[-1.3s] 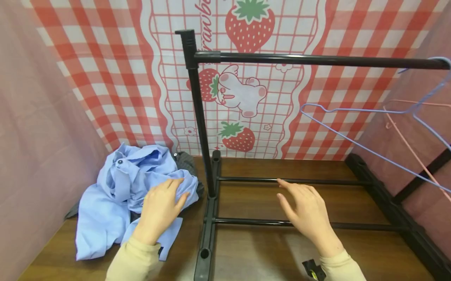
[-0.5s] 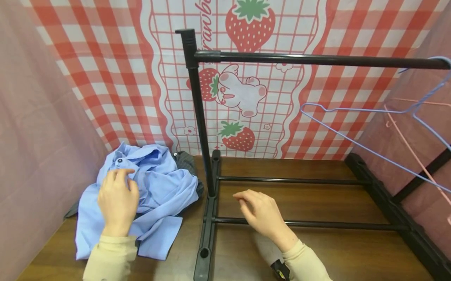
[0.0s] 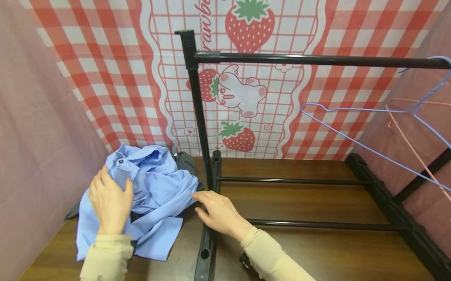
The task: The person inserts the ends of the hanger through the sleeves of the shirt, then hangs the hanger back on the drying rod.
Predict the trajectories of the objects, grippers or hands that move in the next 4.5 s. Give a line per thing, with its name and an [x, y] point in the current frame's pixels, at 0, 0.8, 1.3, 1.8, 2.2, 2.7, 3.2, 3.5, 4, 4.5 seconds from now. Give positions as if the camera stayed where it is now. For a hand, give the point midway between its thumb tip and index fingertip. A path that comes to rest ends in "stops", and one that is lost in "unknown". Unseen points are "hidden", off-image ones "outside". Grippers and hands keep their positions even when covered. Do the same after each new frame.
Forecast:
light blue shirt: [141, 195] [139, 196] [142, 198] [146, 198] [148, 200] [126, 181] [139, 186] [142, 188] [146, 192] [162, 202]
left hand: [122, 172] [127, 175] [137, 182] [141, 179] [146, 176] [171, 187] [190, 206] [200, 219] [191, 223] [172, 203]
right hand: [199, 201] [185, 188] [183, 195] [179, 206] [177, 203] [176, 194] [177, 186] [171, 188] [189, 195] [210, 188]

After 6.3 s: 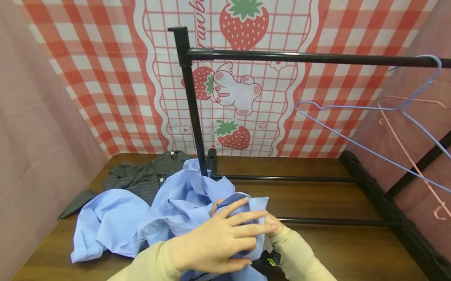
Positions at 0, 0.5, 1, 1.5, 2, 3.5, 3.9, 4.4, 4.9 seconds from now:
light blue shirt: [185, 212] [173, 207] [207, 222] [206, 218] [203, 216] [212, 234] stops
left hand: [252, 254] [244, 220] [224, 177] [214, 170] [194, 164] [211, 196] [206, 190] [207, 194] [208, 199]

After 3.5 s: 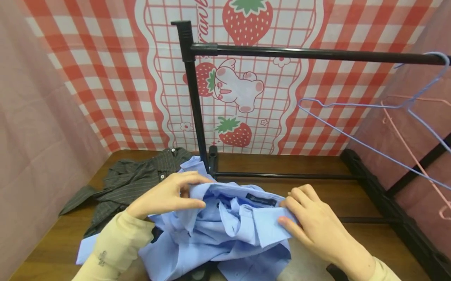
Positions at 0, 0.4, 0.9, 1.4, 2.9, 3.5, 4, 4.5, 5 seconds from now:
light blue shirt: [215, 233] [217, 234] [216, 235] [217, 233] [222, 233] [226, 232] [245, 230] [259, 231] [244, 232]
left hand: [214, 194] [208, 188] [209, 192] [211, 197] [209, 201] [222, 226] [249, 202] [249, 193] [215, 186]
right hand: [283, 210] [286, 222] [282, 226] [282, 203] [266, 203] [260, 193] [273, 165] [269, 170] [274, 176]

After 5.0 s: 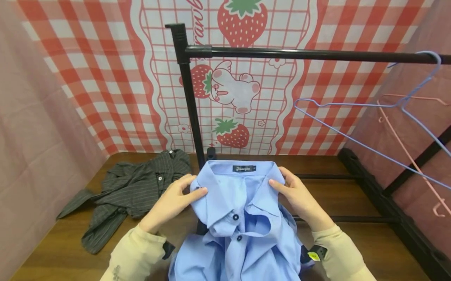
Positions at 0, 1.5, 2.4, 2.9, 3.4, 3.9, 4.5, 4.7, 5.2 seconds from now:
light blue shirt: [241, 233] [237, 217] [239, 225] [238, 224] [236, 226] [236, 229] [236, 229] [237, 231] [239, 232]
left hand: [212, 187] [174, 164] [212, 183] [220, 170] [216, 172] [216, 177] [217, 173] [216, 174] [217, 177]
right hand: [271, 176] [286, 149] [279, 168] [277, 168] [280, 171] [279, 177] [285, 173] [306, 162] [379, 119]

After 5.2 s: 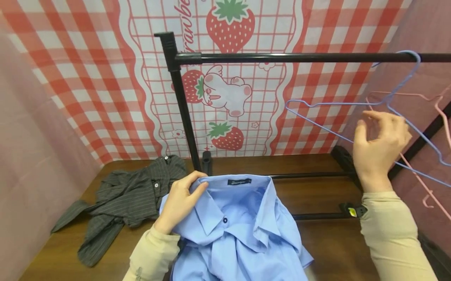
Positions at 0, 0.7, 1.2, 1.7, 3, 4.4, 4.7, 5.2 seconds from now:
blue wire hanger: [382, 121] [375, 119] [375, 118] [361, 118] [348, 124] [313, 123] [285, 128] [248, 171]
right hand: [366, 116] [380, 102] [378, 102] [366, 101] [355, 109] [327, 122] [305, 136] [275, 155]

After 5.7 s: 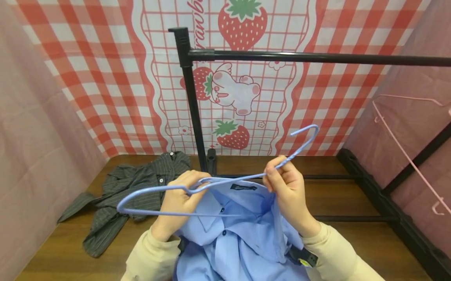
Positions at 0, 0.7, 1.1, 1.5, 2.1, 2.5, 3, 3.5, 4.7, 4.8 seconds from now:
light blue shirt: [241, 236] [242, 237] [246, 238] [247, 239] [250, 239] [250, 239] [252, 238] [253, 239] stops
blue wire hanger: [247, 191] [252, 194] [260, 194] [263, 196] [266, 196] [266, 194] [266, 188] [269, 192] [261, 192] [259, 195]
left hand: [215, 181] [210, 180] [207, 178] [203, 179] [198, 182] [198, 174] [204, 171] [194, 167] [219, 189] [218, 190]
right hand: [271, 169] [273, 179] [277, 183] [280, 188] [284, 190] [282, 189] [284, 186] [288, 194] [270, 187] [268, 189]

